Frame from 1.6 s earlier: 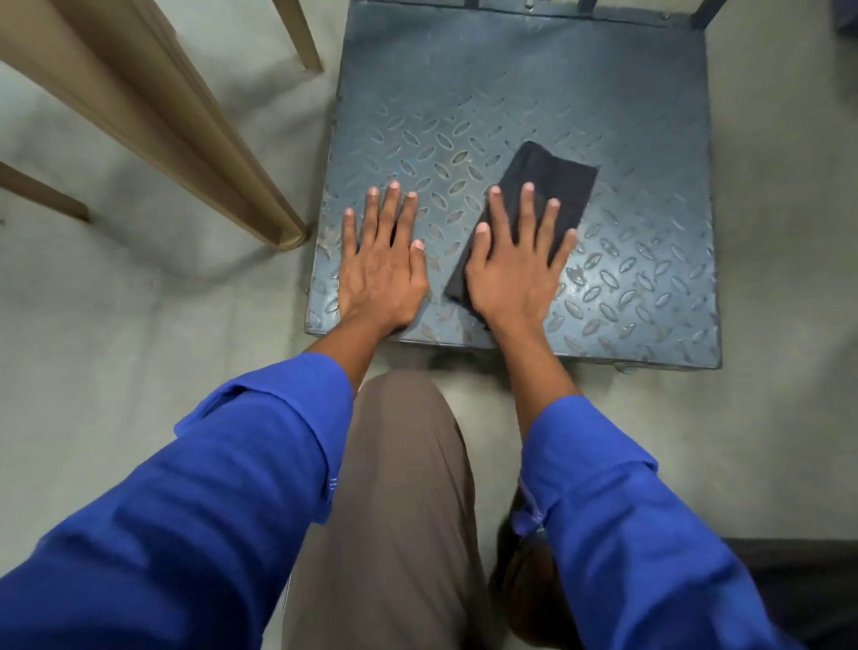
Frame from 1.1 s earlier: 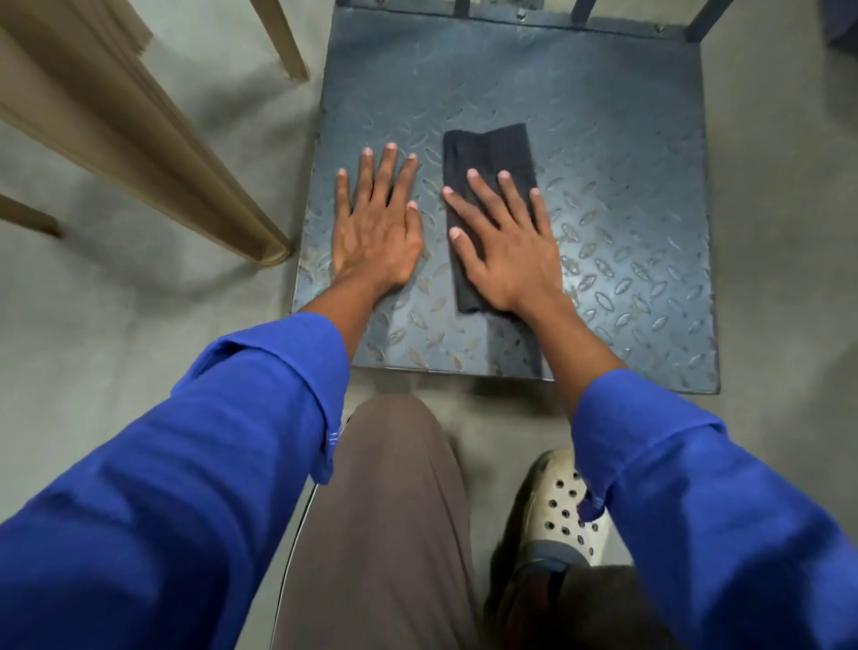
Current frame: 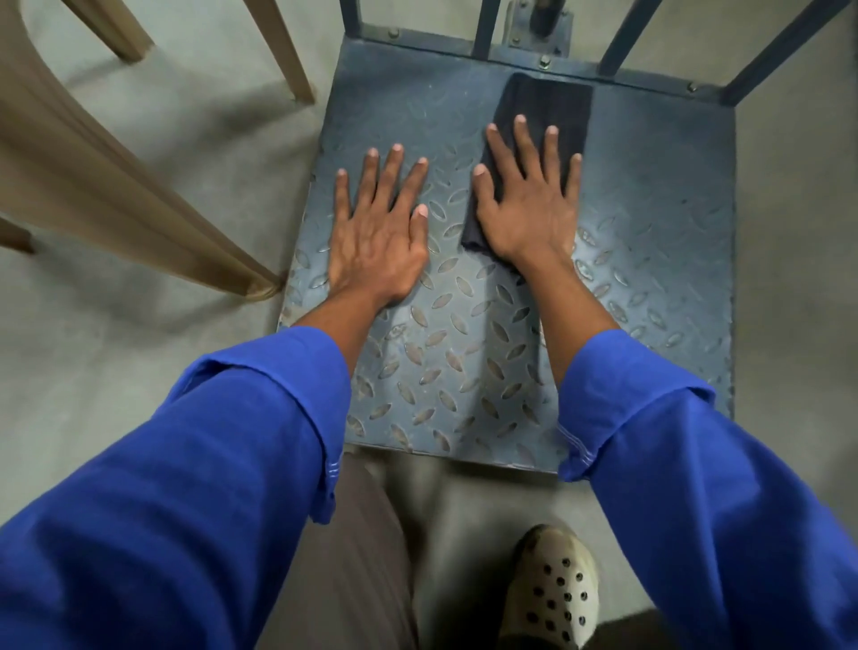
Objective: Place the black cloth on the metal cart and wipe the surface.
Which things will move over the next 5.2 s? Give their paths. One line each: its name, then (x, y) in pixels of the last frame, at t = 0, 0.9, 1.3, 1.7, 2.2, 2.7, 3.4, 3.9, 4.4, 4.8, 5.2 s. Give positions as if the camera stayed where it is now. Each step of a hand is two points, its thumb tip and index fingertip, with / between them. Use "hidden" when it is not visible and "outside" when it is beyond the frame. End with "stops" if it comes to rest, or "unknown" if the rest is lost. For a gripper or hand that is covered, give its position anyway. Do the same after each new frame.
black cloth: (532, 168) (506, 149) (500, 151) (563, 193) (504, 138) (459, 141) (438, 102) (406, 99) (396, 130) (421, 146) (456, 162)
left hand: (419, 201)/(415, 149) (420, 198)/(413, 147) (420, 197)/(412, 146) (421, 206)/(410, 156) (409, 175)/(389, 119) (396, 168)/(376, 116) (385, 211)/(357, 154) (385, 210)/(349, 153) (382, 212)/(344, 154) (372, 220)/(344, 162) (368, 305)/(339, 246)
right hand: (486, 161)/(503, 119) (463, 150)/(475, 109) (454, 142)/(472, 101) (523, 177)/(544, 142) (459, 130)/(470, 92) (422, 136)/(417, 97) (401, 102)/(394, 63) (360, 98)/(353, 59) (358, 133)/(346, 94) (374, 146)/(376, 103) (407, 155)/(418, 114)

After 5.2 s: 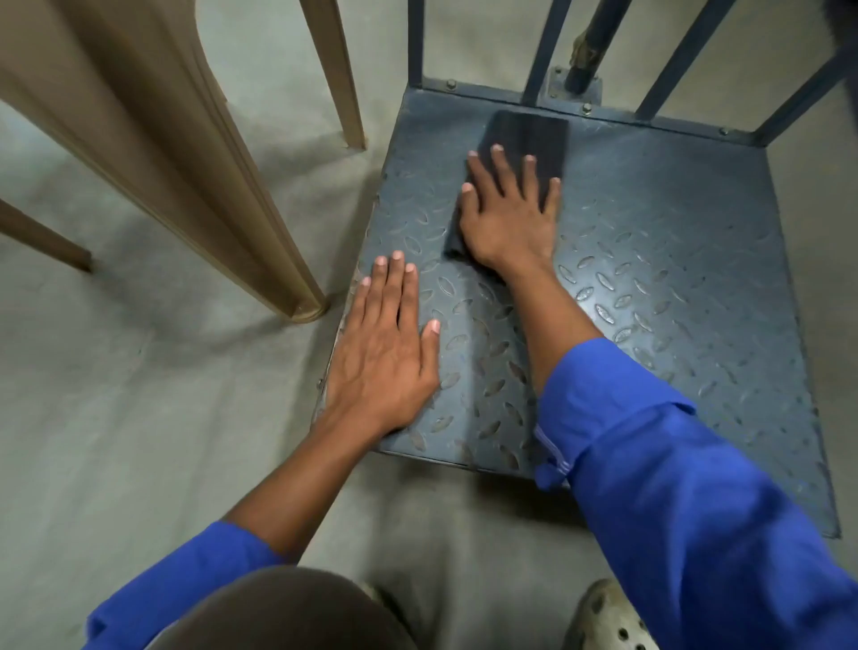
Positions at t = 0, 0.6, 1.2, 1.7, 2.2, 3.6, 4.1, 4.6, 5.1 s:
black cloth: (512, 188) (434, 213) (407, 230) (405, 242) (476, 304) (416, 278) (379, 364) (384, 363) (439, 373)
left hand: (430, 314)/(402, 258) (423, 335)/(391, 284) (391, 342)/(379, 307) (387, 343)/(380, 312) (397, 337)/(382, 286) (320, 506)/(340, 428) (313, 506)/(329, 436) (302, 484)/(332, 460) (303, 494)/(334, 510)
right hand: (468, 179)/(476, 146) (394, 219)/(384, 184) (369, 244)/(356, 207) (369, 258)/(368, 210) (433, 307)/(454, 256) (370, 292)/(373, 240) (334, 381)/(330, 325) (338, 381)/(335, 325) (397, 380)/(410, 325)

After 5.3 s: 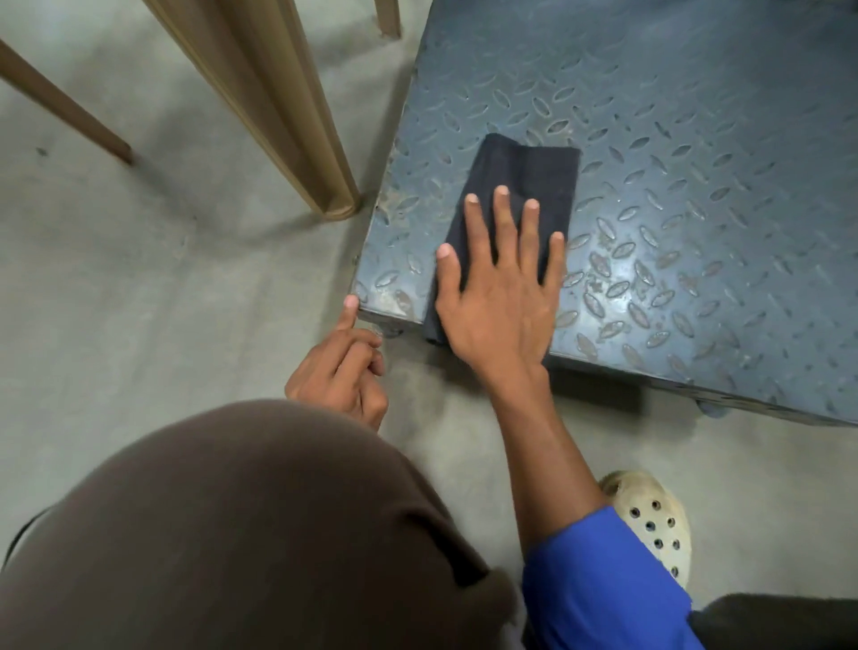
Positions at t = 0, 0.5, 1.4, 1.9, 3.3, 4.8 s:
black cloth: (507, 244) (470, 262) (478, 193) (450, 220) (494, 156) (565, 108)
left hand: (348, 352)/(377, 365) (343, 349)/(367, 364) (392, 278)/(394, 250) (419, 231)/(390, 178) (446, 232)/(427, 165) (472, 147)/(449, 85)
right hand: (453, 241)/(485, 191) (423, 270)/(442, 217) (430, 190)/(449, 145) (394, 245)/(399, 178) (450, 159)/(448, 116) (520, 94)/(552, 54)

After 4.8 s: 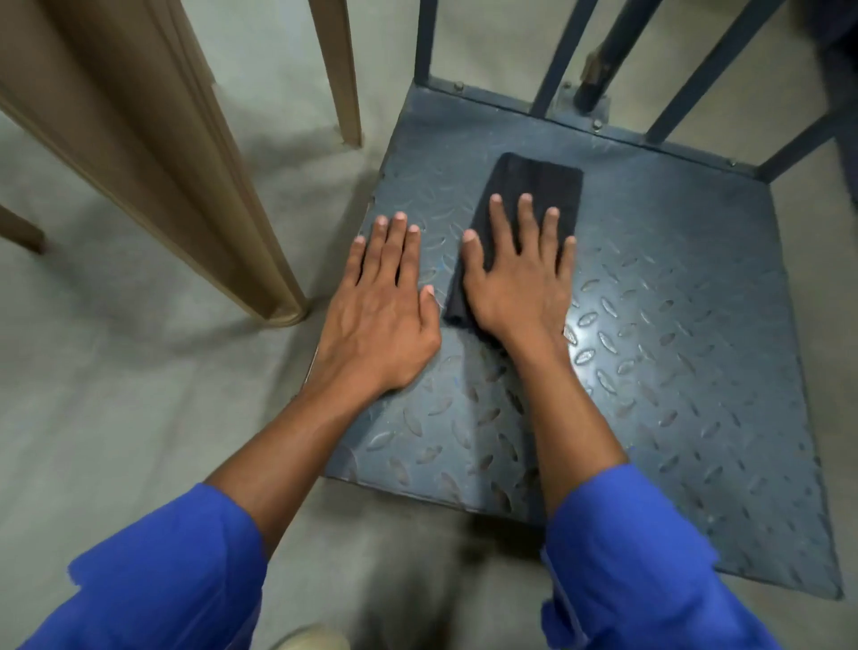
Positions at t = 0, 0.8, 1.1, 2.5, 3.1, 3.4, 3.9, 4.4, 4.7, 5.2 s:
black cloth: (520, 244) (450, 159) (450, 132) (657, 282) (680, 352) (575, 392) (532, 374) (478, 340) (470, 372) (461, 360)
left hand: (428, 280)/(407, 216) (432, 217)/(409, 156) (433, 215)/(407, 162) (507, 248)/(485, 195) (549, 312)/(527, 248) (533, 322)/(522, 257) (431, 377)/(413, 306) (407, 378)/(390, 312) (395, 377)/(383, 321) (396, 376)/(383, 319)
right hand: (477, 230)/(507, 193) (419, 158)/(410, 122) (414, 130)/(416, 99) (627, 260)/(654, 233) (650, 333)/(678, 303) (540, 378)/(567, 330) (493, 364)/(512, 315) (433, 333)/(450, 282) (427, 381)/(425, 331) (431, 364)/(421, 328)

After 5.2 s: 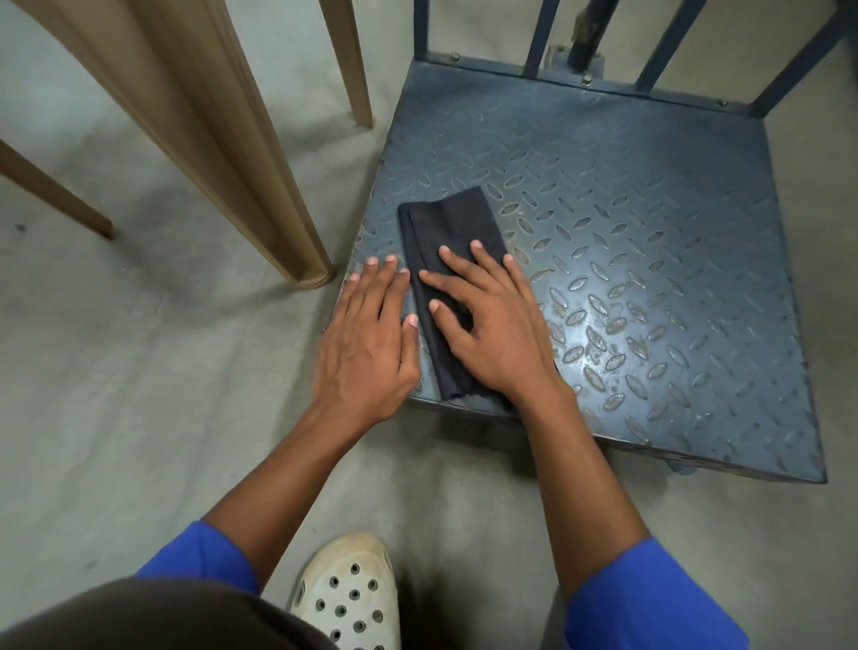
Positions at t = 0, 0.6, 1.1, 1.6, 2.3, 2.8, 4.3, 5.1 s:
black cloth: (464, 292) (511, 226) (469, 111) (473, 124) (481, 179) (464, 123) (625, 132) (552, 154)
left hand: (408, 307)/(395, 262) (429, 244)/(412, 195) (431, 238)/(412, 188) (433, 236)/(412, 187) (433, 236)/(412, 184) (438, 207)/(413, 156) (509, 203)/(486, 160) (543, 217)/(519, 170)
right hand: (438, 296)/(428, 267) (461, 195)/(506, 159) (446, 89)/(440, 61) (453, 110)/(444, 71) (467, 166)/(446, 125) (452, 121)/(415, 80) (619, 121)/(615, 66) (539, 150)/(504, 112)

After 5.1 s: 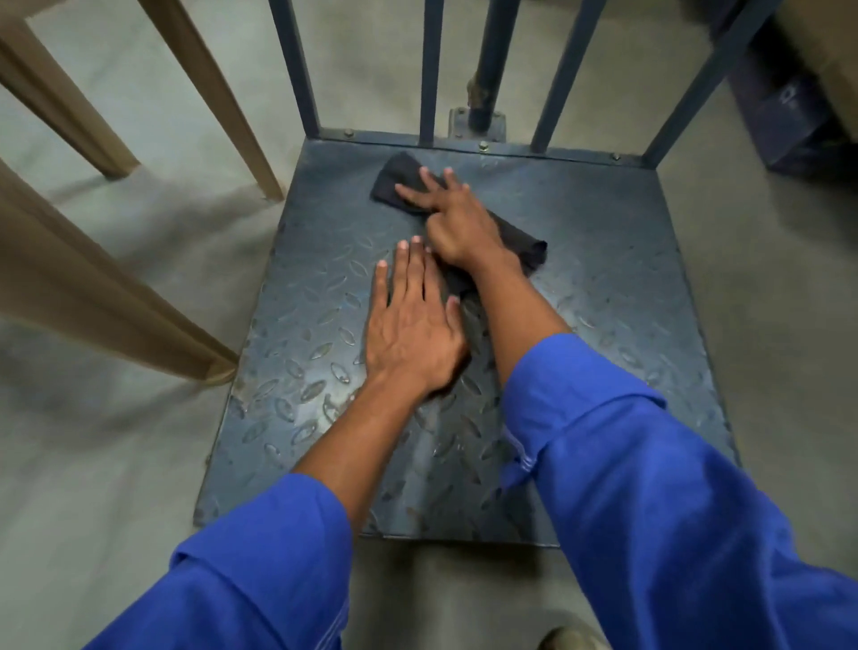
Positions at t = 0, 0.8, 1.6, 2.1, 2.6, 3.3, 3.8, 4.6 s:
black cloth: (456, 222) (583, 226) (343, 239) (466, 241) (442, 253) (545, 263) (591, 263) (562, 267)
left hand: (448, 294)/(420, 244) (510, 269)/(483, 220) (352, 312)/(307, 269) (342, 319)/(296, 277) (354, 321)/(317, 274) (404, 314)/(368, 268) (439, 314)/(402, 270) (515, 319)/(488, 271)
right hand: (440, 221)/(401, 185) (562, 216)/(548, 171) (311, 226)/(292, 174) (429, 217)/(450, 168) (421, 239)/(429, 187) (539, 234)/(566, 179) (591, 248)/(610, 205) (554, 254)/(563, 201)

